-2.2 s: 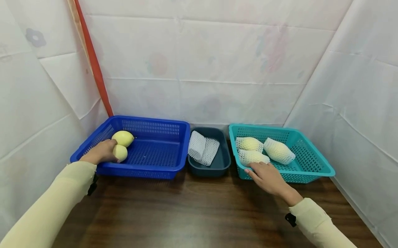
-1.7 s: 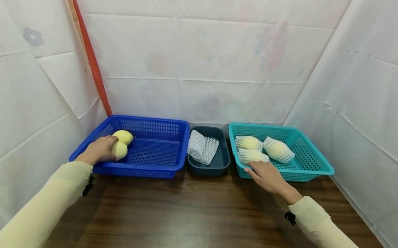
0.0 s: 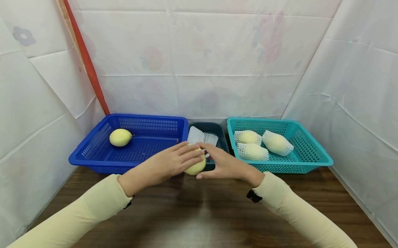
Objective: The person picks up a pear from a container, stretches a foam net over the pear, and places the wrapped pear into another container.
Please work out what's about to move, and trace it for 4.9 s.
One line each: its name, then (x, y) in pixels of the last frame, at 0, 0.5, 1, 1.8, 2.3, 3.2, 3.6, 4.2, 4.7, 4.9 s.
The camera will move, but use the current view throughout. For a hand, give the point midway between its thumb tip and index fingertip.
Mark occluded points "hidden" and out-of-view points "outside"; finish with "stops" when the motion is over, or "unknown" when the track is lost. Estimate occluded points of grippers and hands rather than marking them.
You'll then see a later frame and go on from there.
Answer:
yellow pear: (195, 164) (203, 159) (208, 161) (208, 173) (207, 179) (206, 183) stops
left hand: (184, 164) (196, 173) (200, 162) (203, 173) (201, 178) (201, 181) stops
right hand: (190, 159) (192, 163) (201, 163) (205, 175) (204, 181) (207, 159) (197, 145) (188, 143) (190, 137) (195, 131)

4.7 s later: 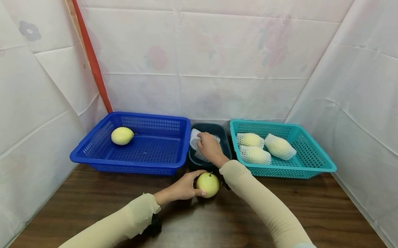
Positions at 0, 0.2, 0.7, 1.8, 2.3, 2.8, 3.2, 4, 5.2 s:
white foam net sleeve: (196, 139) (199, 134) (207, 127) (227, 153) (223, 153) (226, 162) (213, 160) (209, 172) (209, 179)
left hand: (202, 183) (202, 183) (202, 182) (202, 152) (203, 145) (208, 151) (203, 152) (194, 161) (194, 169)
right hand: (192, 137) (198, 132) (213, 125) (239, 146) (236, 143) unknown

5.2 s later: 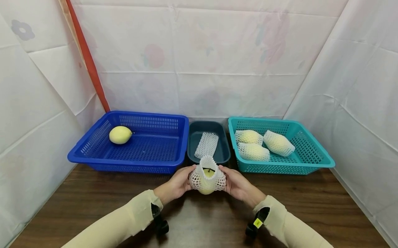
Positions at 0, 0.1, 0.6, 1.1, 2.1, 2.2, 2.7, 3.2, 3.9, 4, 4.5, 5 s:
yellow pear: (207, 183) (207, 183) (207, 183) (207, 183) (206, 182) (207, 181) (208, 178) (206, 174) (213, 166) (217, 160) (257, 130) (281, 134)
white foam net sleeve: (208, 176) (208, 175) (208, 176) (207, 181) (206, 184) (207, 182) (208, 178) (206, 175) (213, 166) (217, 158) (257, 128) (280, 133)
left hand: (193, 167) (193, 167) (193, 168) (191, 173) (194, 173) (195, 172) (196, 168) (197, 169) (202, 168) (200, 169) (177, 148) (161, 158)
right hand: (211, 168) (212, 167) (213, 169) (209, 174) (207, 173) (207, 172) (207, 169) (205, 173) (208, 166) (212, 159) (251, 132) (276, 135)

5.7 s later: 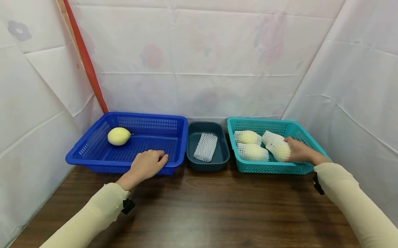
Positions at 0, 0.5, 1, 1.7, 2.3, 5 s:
left hand: (158, 161) (157, 162) (157, 162) (156, 162) (158, 162) (121, 133)

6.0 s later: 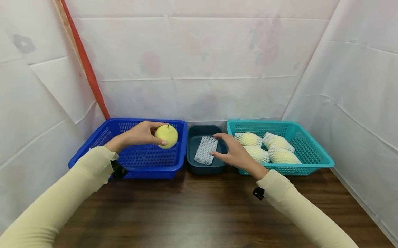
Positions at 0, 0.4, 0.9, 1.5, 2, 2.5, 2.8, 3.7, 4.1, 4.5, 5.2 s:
yellow pear: (166, 136) (186, 142) (201, 155) (206, 179) (206, 184) stops
white foam net sleeve: (206, 150) (206, 150) (206, 150) (206, 150) (206, 150) (206, 150) (206, 150) (204, 147) (203, 143) (206, 138) hidden
left hand: (162, 134) (180, 140) (196, 153) (205, 179) (203, 184) stops
right hand: (206, 145) (188, 143) (197, 153) (202, 178) (201, 185) (205, 172) (204, 148) (198, 154) (203, 142) (212, 134) unknown

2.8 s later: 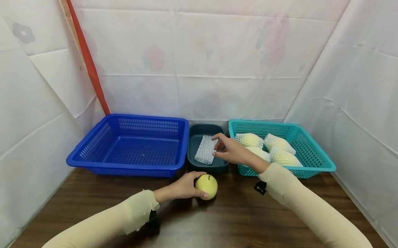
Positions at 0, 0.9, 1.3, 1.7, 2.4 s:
white foam net sleeve: (206, 149) (206, 147) (206, 143) (211, 138) hidden
right hand: (206, 148) (199, 153) (204, 141) (214, 134) unknown

